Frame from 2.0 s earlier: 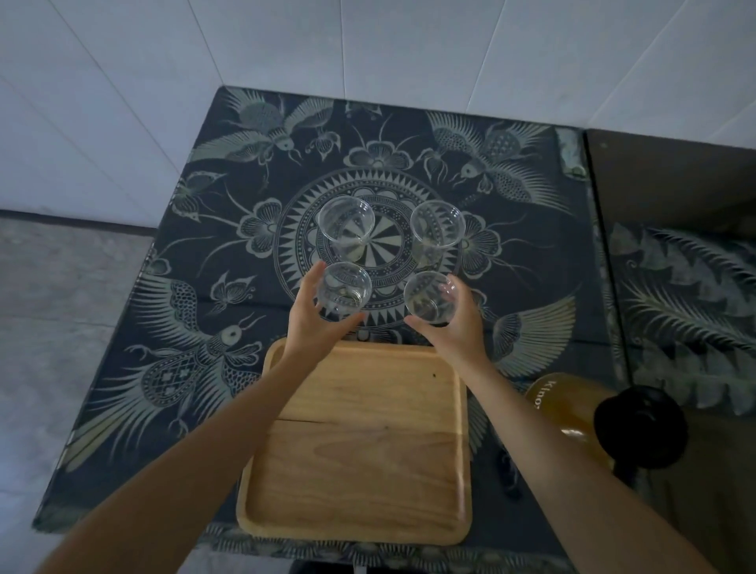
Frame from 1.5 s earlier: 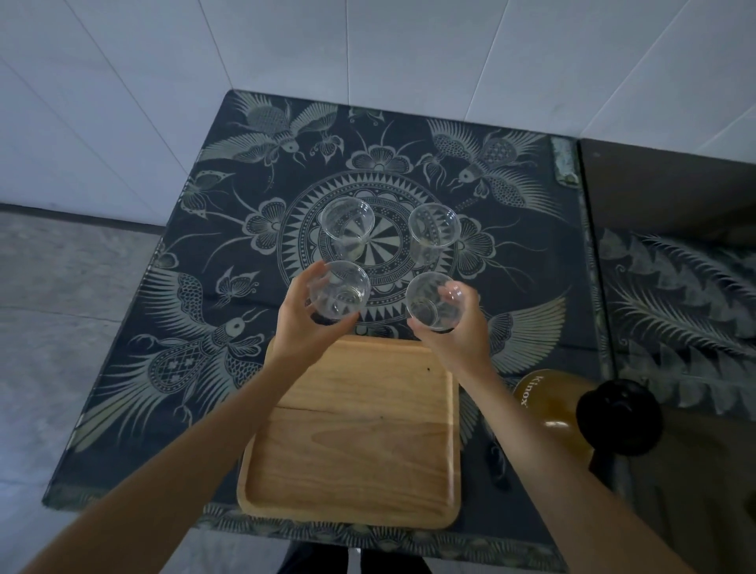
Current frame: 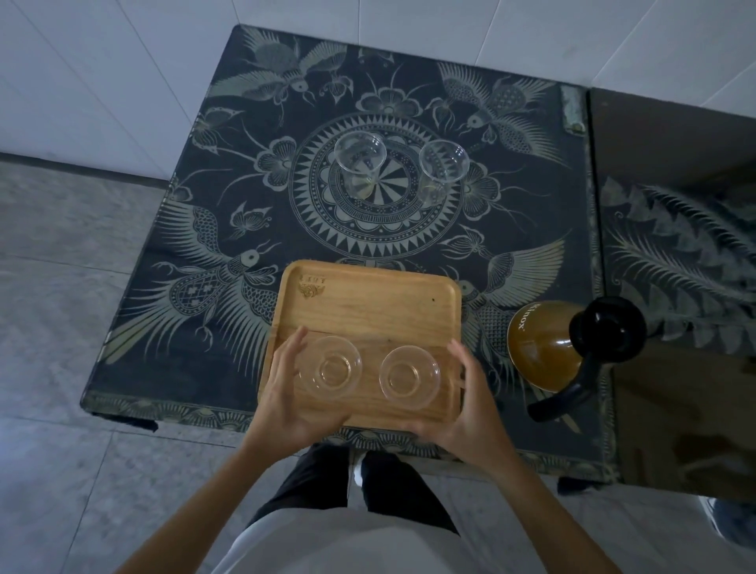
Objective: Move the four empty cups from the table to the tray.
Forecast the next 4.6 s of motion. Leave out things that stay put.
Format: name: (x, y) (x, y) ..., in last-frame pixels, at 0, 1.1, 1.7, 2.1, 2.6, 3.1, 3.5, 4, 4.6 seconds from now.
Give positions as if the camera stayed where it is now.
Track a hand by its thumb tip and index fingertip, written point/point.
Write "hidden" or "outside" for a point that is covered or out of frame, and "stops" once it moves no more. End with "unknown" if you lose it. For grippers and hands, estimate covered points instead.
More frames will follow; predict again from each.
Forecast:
clear plastic cup: (360, 157) (360, 157) (363, 157) (351, 170) (342, 250) (340, 292) stops
clear plastic cup: (442, 166) (442, 166) (444, 165) (445, 169) (434, 259) (423, 298) stops
left hand: (351, 413)/(306, 330) (368, 198)/(316, 153) (379, 177)/(354, 148) (369, 197)/(339, 163) (353, 287)/(334, 242) (347, 327)/(330, 275) (349, 327)/(331, 269) (334, 321)/(311, 238) (375, 295)/(362, 198)
right hand: (402, 425)/(451, 338) (425, 195)/(476, 172) (425, 184)/(454, 165) (424, 194)/(455, 168) (416, 287)/(441, 250) (408, 326)/(432, 282) (403, 329)/(432, 277) (446, 333)/(459, 281) (460, 287)/(516, 229)

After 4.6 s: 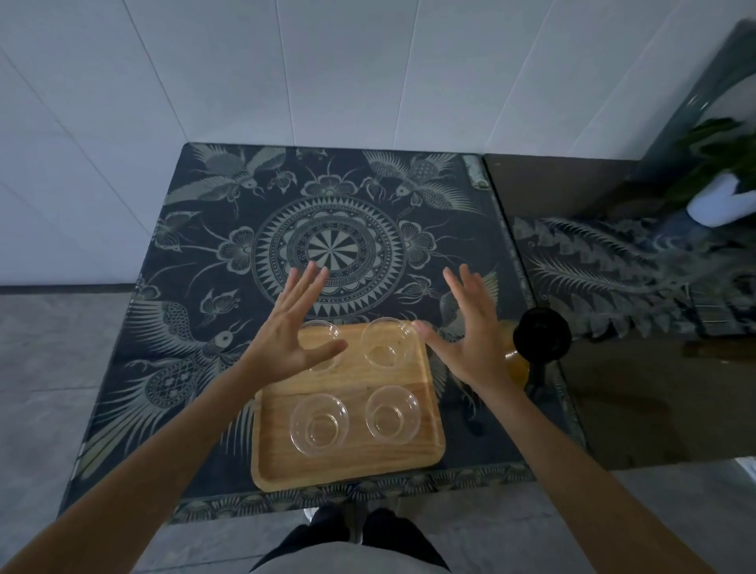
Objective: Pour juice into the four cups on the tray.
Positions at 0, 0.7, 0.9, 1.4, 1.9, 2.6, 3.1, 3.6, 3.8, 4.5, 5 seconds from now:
glass juice pitcher with black handle: (530, 350) (530, 350) (530, 350) (531, 353) (526, 348) (521, 356) (495, 352) (484, 352) (484, 350) (481, 347) (479, 340)
left hand: (349, 343)/(324, 267) (477, 355)/(458, 276) (493, 367)/(473, 294) (510, 379)/(496, 318) (513, 378)/(496, 323) (513, 375)/(475, 331) (490, 373)/(456, 333) (485, 366)/(450, 340) (481, 366)/(438, 347) (474, 359)/(448, 345) (473, 354)/(452, 339)
right hand: (416, 323)/(448, 270) (542, 352)/(584, 321) (548, 373)/(567, 365) (522, 381)/(513, 386) (542, 380)/(548, 393) (552, 352)/(577, 369) (520, 337)/(510, 304) (493, 331)/(485, 309) (488, 330)/(480, 309) (469, 327)/(461, 308) (463, 322)/(453, 304)

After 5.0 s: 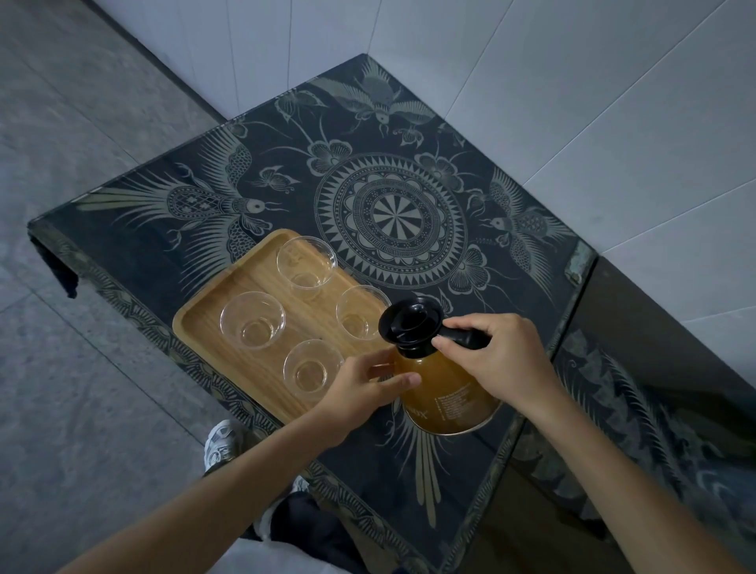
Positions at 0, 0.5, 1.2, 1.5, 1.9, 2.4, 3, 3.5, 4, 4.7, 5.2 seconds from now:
glass juice pitcher with black handle: (438, 373) (436, 370) (440, 368) (440, 367) (442, 367) (448, 365) (446, 364) (442, 364) (440, 353) stops
left hand: (421, 377)/(417, 353) (418, 373)/(415, 349) (414, 368)/(413, 351) (413, 368)/(414, 352) (413, 368)/(414, 354) (416, 365)/(417, 356) (414, 364)/(414, 357) (410, 360)/(412, 355) (407, 352)/(409, 349) stops
right hand: (437, 341)/(444, 321) (428, 337)/(439, 325) (422, 327)/(432, 312) (419, 325)/(429, 306) (417, 321)/(427, 303) (419, 316)/(429, 300) (415, 313)/(425, 295) (412, 304)/(391, 280) (407, 297)/(390, 275) stops

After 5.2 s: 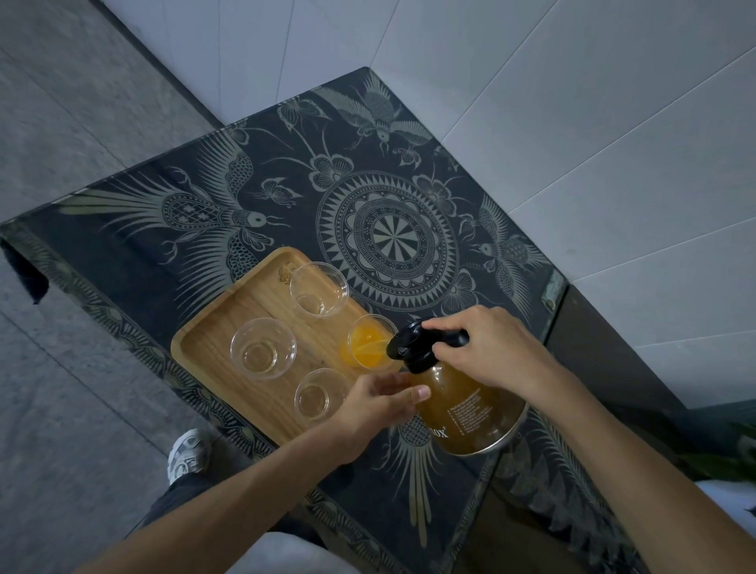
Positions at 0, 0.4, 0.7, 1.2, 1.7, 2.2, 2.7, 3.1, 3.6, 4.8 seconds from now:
glass juice pitcher with black handle: (462, 396) (461, 398) (467, 404) (494, 380) (446, 333) (420, 323) (418, 324) (414, 321) (409, 316) (408, 312)
left hand: (426, 390)/(424, 381) (430, 393)/(425, 379) (446, 397)/(426, 370) (474, 378)/(445, 333) (420, 323)/(413, 299) (389, 318)/(385, 301) (386, 320)/(382, 306) (381, 317)/(380, 307) (378, 313)/(378, 301) (375, 312)/(380, 303)
right hand: (434, 341)/(417, 316) (449, 350)/(435, 321) (474, 365)/(468, 333) (500, 335)/(491, 302) (429, 278)/(414, 248) (395, 269)/(378, 238) (386, 269)/(369, 245) (381, 266)/(364, 243) (374, 266)/(355, 241) (371, 254)/(353, 234)

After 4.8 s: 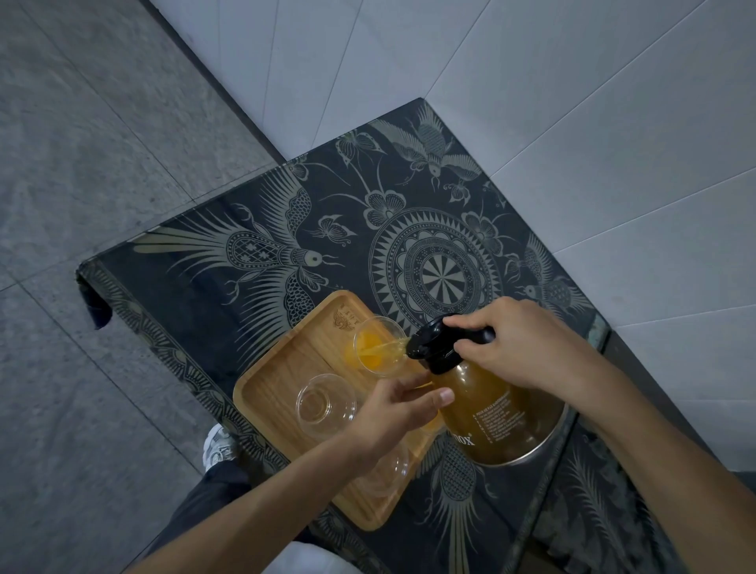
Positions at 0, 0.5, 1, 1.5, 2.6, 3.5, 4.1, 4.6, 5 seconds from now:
glass juice pitcher with black handle: (489, 400) (491, 401) (490, 402) (497, 408) outside outside outside outside (472, 573)
left hand: (452, 393)/(451, 377) (451, 393)/(450, 379) (453, 392)/(449, 377) (454, 399)/(452, 376) outside/(516, 537) outside/(436, 544) (429, 569)/(432, 536) (430, 562)/(431, 535) (432, 555)/(432, 527)
right hand: (455, 338)/(435, 311) (453, 338)/(434, 310) (455, 337)/(438, 310) (476, 346)/(461, 314) (556, 554)/(545, 506) (459, 542)/(445, 497) (445, 523)/(430, 482) (437, 508)/(423, 470) (434, 498)/(420, 461)

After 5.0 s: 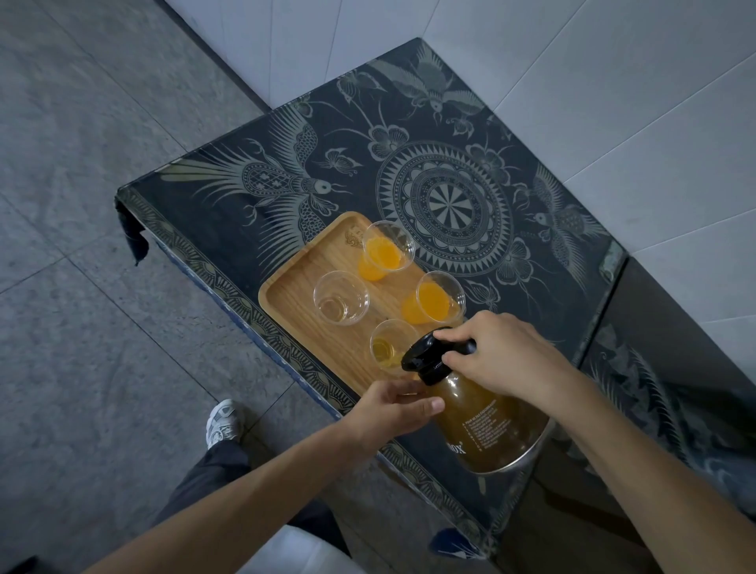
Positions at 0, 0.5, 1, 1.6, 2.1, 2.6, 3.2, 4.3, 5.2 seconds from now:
glass juice pitcher with black handle: (481, 412) (482, 410) (482, 409) (481, 406) (483, 401) (487, 404) (509, 412) (419, 363) (417, 354)
left hand: (443, 401)/(445, 389) (446, 403)/(445, 393) (442, 408)/(431, 400) (444, 402)/(439, 393) (445, 393)/(444, 385) (448, 396)/(447, 382) (480, 403)/(462, 372) (378, 351)/(382, 341) (377, 343)/(381, 345)
right hand: (441, 348)/(427, 324) (440, 348)/(428, 323) (438, 347)/(426, 319) (439, 342)/(427, 317) (441, 339)/(431, 311) (455, 345)/(443, 316) (511, 365)/(505, 326) (391, 298)/(384, 270) (376, 292)/(370, 268)

